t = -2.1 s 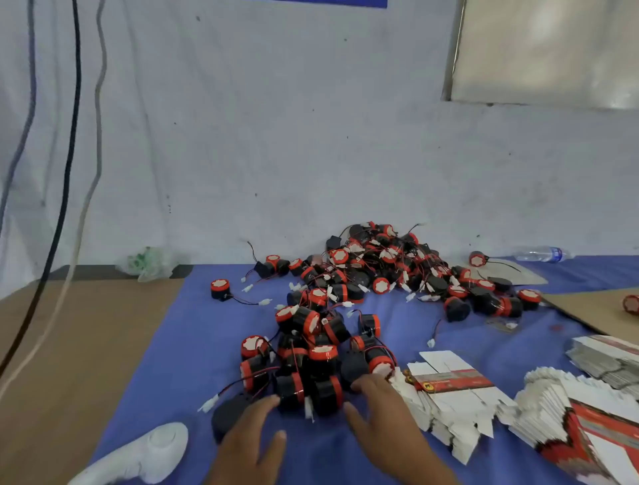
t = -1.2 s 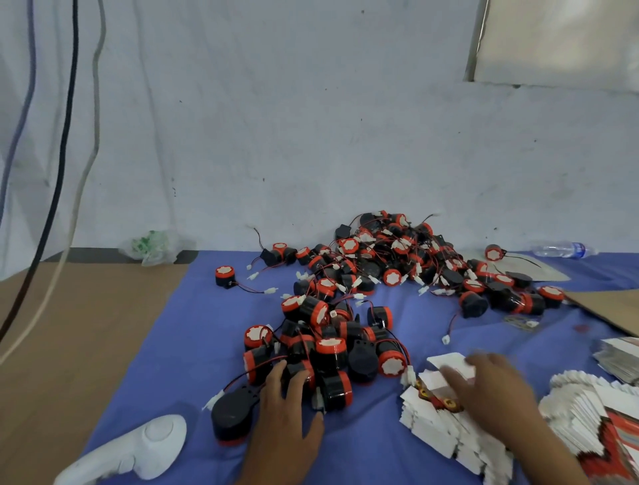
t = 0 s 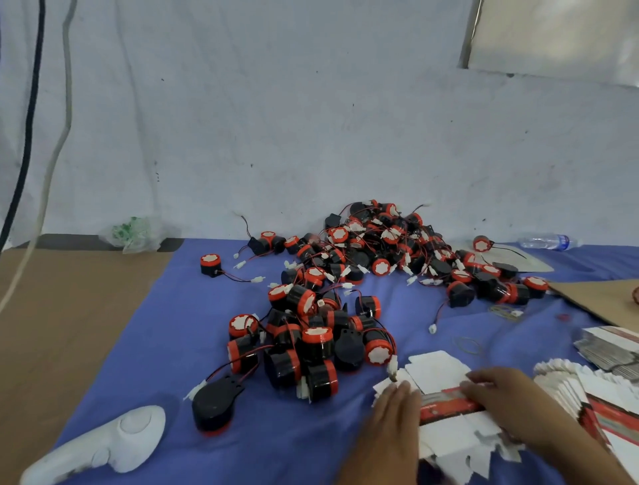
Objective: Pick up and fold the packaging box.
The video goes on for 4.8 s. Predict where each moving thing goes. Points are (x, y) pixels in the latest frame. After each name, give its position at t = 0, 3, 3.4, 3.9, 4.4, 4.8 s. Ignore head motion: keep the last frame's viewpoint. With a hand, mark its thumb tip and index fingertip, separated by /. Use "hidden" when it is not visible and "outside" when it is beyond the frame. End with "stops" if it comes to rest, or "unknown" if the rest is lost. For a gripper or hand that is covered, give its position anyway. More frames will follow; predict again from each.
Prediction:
red and white packaging box: (446, 407) (325, 371) (353, 390) (357, 392) (352, 408) (357, 409)
left hand: (417, 465)/(423, 453) (345, 409)/(318, 341) (325, 393)/(334, 335) (349, 408)/(336, 367) (330, 387)/(325, 373) (367, 412)/(342, 387)
right hand: (465, 391)/(469, 403) (293, 406)/(295, 342) (380, 402)/(355, 361) (350, 396)/(343, 378) (358, 401)/(329, 359) (349, 423)/(340, 364)

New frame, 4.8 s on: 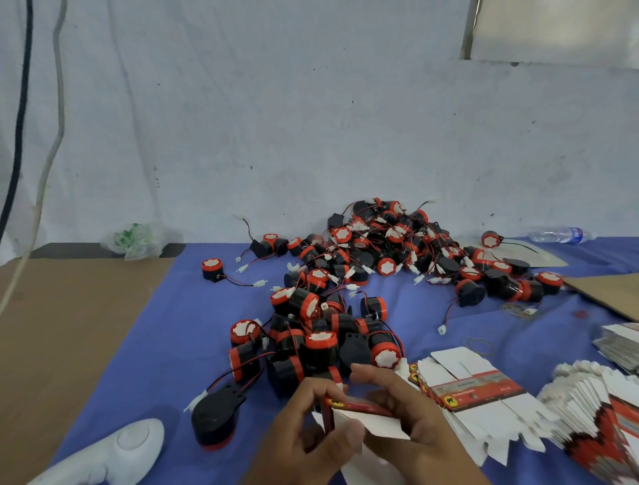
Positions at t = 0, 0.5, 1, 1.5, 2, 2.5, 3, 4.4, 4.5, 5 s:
red and white packaging box: (361, 425) (360, 435) (361, 435) (333, 403) (341, 407) (334, 414) (330, 403) (335, 392) (335, 393) (331, 386)
left hand: (373, 428)/(346, 398) (376, 447)/(349, 396) (380, 451)/(358, 403) (335, 405)/(330, 368) (348, 402)/(342, 354) (330, 396)/(335, 371) (318, 379)/(328, 368) (349, 403)/(326, 340) (348, 400)/(328, 343) (313, 376)/(302, 331)
right hand: (355, 437)/(343, 373) (342, 438)/(344, 412) (331, 448)/(340, 422) (334, 408)/(316, 375) (342, 375)/(337, 366) (334, 391)/(330, 378) (338, 365)/(324, 368) (361, 348)/(333, 367) (363, 345)/(327, 367) (329, 374)/(323, 351)

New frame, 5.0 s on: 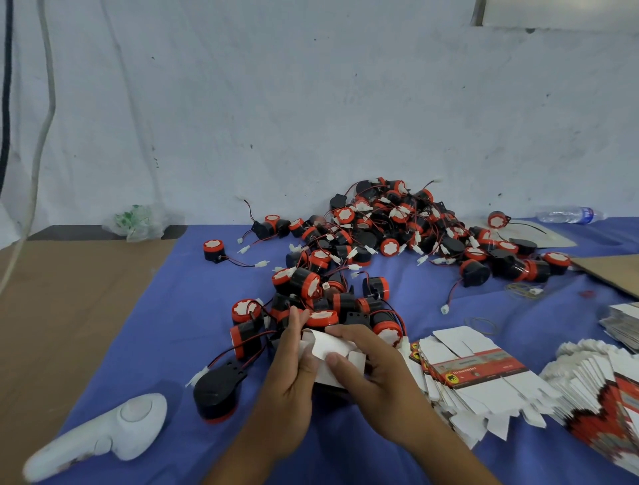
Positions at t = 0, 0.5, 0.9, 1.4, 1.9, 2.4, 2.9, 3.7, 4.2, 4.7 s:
red and white packaging box: (332, 362) (331, 366) (330, 375) (324, 370) (322, 372) (327, 374) (333, 375) (332, 376) (329, 376) (335, 385)
left hand: (313, 352)/(302, 308) (370, 397)/(330, 314) (362, 407)/(324, 324) (353, 387)/(313, 325) (300, 353)/(304, 348) (300, 350)/(317, 326) (312, 362)/(325, 329) (316, 363)/(322, 327) (307, 355)/(318, 325) (304, 352)/(323, 335)
right hand: (329, 350)/(323, 328) (337, 349)/(320, 327) (340, 354)/(319, 335) (341, 348)/(322, 337) (337, 346)/(324, 333) (343, 353)/(329, 334) (347, 349)/(335, 341) (339, 356)/(327, 331) (343, 353)/(323, 341) (345, 361)/(327, 343)

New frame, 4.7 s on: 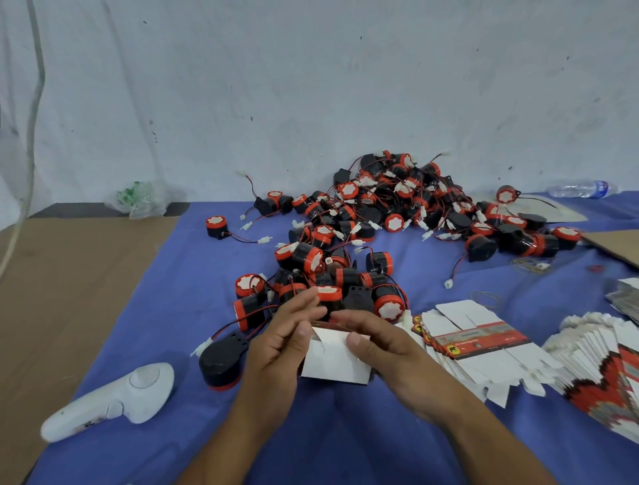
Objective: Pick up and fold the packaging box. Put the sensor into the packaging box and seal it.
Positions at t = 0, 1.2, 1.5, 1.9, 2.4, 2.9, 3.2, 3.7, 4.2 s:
red and white packaging box: (336, 355) (330, 357) (322, 363) (329, 368) (325, 362) (327, 363) (326, 367) (311, 370) (317, 371)
black and red wired sensor: (327, 298) (327, 298) (327, 298) (327, 298) (327, 298) (342, 263) (330, 312) (330, 360) (328, 352)
left hand: (306, 323)/(325, 307) (340, 436)/(336, 357) (328, 381)/(296, 389) (310, 363)/(300, 347) (325, 390)/(303, 355) (332, 400)/(310, 364) (336, 401)/(312, 369) (342, 396)/(337, 357) (335, 399)/(319, 360)
right hand: (346, 332)/(329, 315) (345, 401)/(344, 362) (334, 430)/(352, 397) (358, 352)/(363, 372) (375, 311)/(375, 325) (337, 279)/(344, 252) (345, 346)/(336, 285) (323, 383)/(317, 351) (339, 365)/(332, 359)

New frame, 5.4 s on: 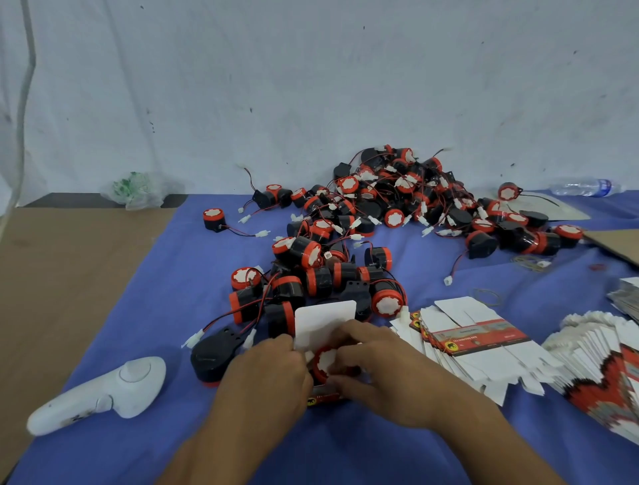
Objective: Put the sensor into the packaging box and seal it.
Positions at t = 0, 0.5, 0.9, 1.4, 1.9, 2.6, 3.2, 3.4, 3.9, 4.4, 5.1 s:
red and white packaging box: (321, 350) (326, 329) (325, 334) (326, 339) (326, 337) (323, 342) (327, 338) (330, 334) (328, 353) (330, 350) (326, 358)
black and red wired sensor: (326, 365) (326, 361) (327, 358) (328, 357) (328, 356) (328, 349) (328, 340) (330, 342) (333, 346) hidden hidden
left hand: (302, 417)/(296, 407) (306, 353)/(312, 340) (309, 367)/(317, 378) (308, 358)/(302, 377) (335, 372)/(329, 369) (310, 355)/(299, 312) (329, 353)/(303, 321) (337, 358)/(330, 338) (324, 349)/(323, 331) (322, 352)/(326, 337) (314, 354)/(318, 326)
right hand: (329, 379)/(328, 376) (327, 378)/(324, 373) (325, 379)/(324, 372) (331, 380)/(324, 371) (329, 379)/(320, 372) (330, 358)/(325, 356) (336, 350)/(343, 329) (337, 351)/(336, 337) (348, 319)/(331, 315) (345, 345)/(331, 320) (336, 347)/(323, 327)

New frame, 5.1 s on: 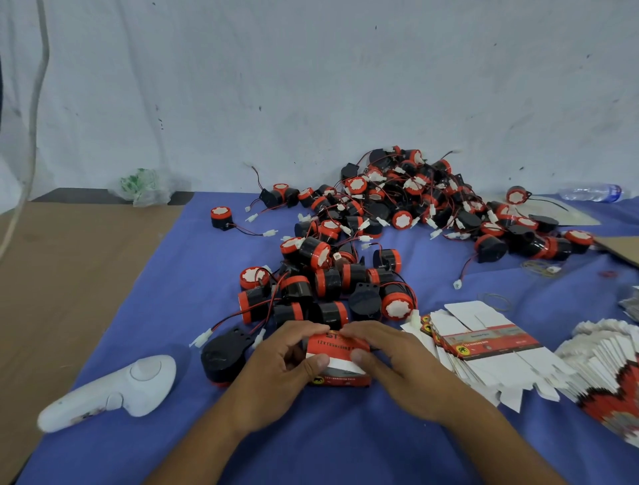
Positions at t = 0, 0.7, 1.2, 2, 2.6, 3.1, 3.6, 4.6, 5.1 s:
red and white packaging box: (337, 361) (337, 354) (333, 357) (328, 350) (321, 356) (321, 355) (325, 354) (339, 361) (335, 352)
left hand: (326, 356)/(330, 328) (323, 361)/(336, 338) (321, 359)/(334, 338) (322, 366)/(329, 331) (323, 360)/(320, 348) (322, 364)/(323, 360) (328, 349)/(328, 351) (366, 381)/(341, 331) (341, 359)/(348, 350)
right hand: (349, 350)/(335, 330) (344, 367)/(326, 344) (338, 355)/(335, 351) (326, 354)/(335, 350) (326, 346)/(316, 342) (328, 346)/(320, 345) (334, 359)/(328, 348) (334, 345)/(319, 325) (338, 346)/(327, 345)

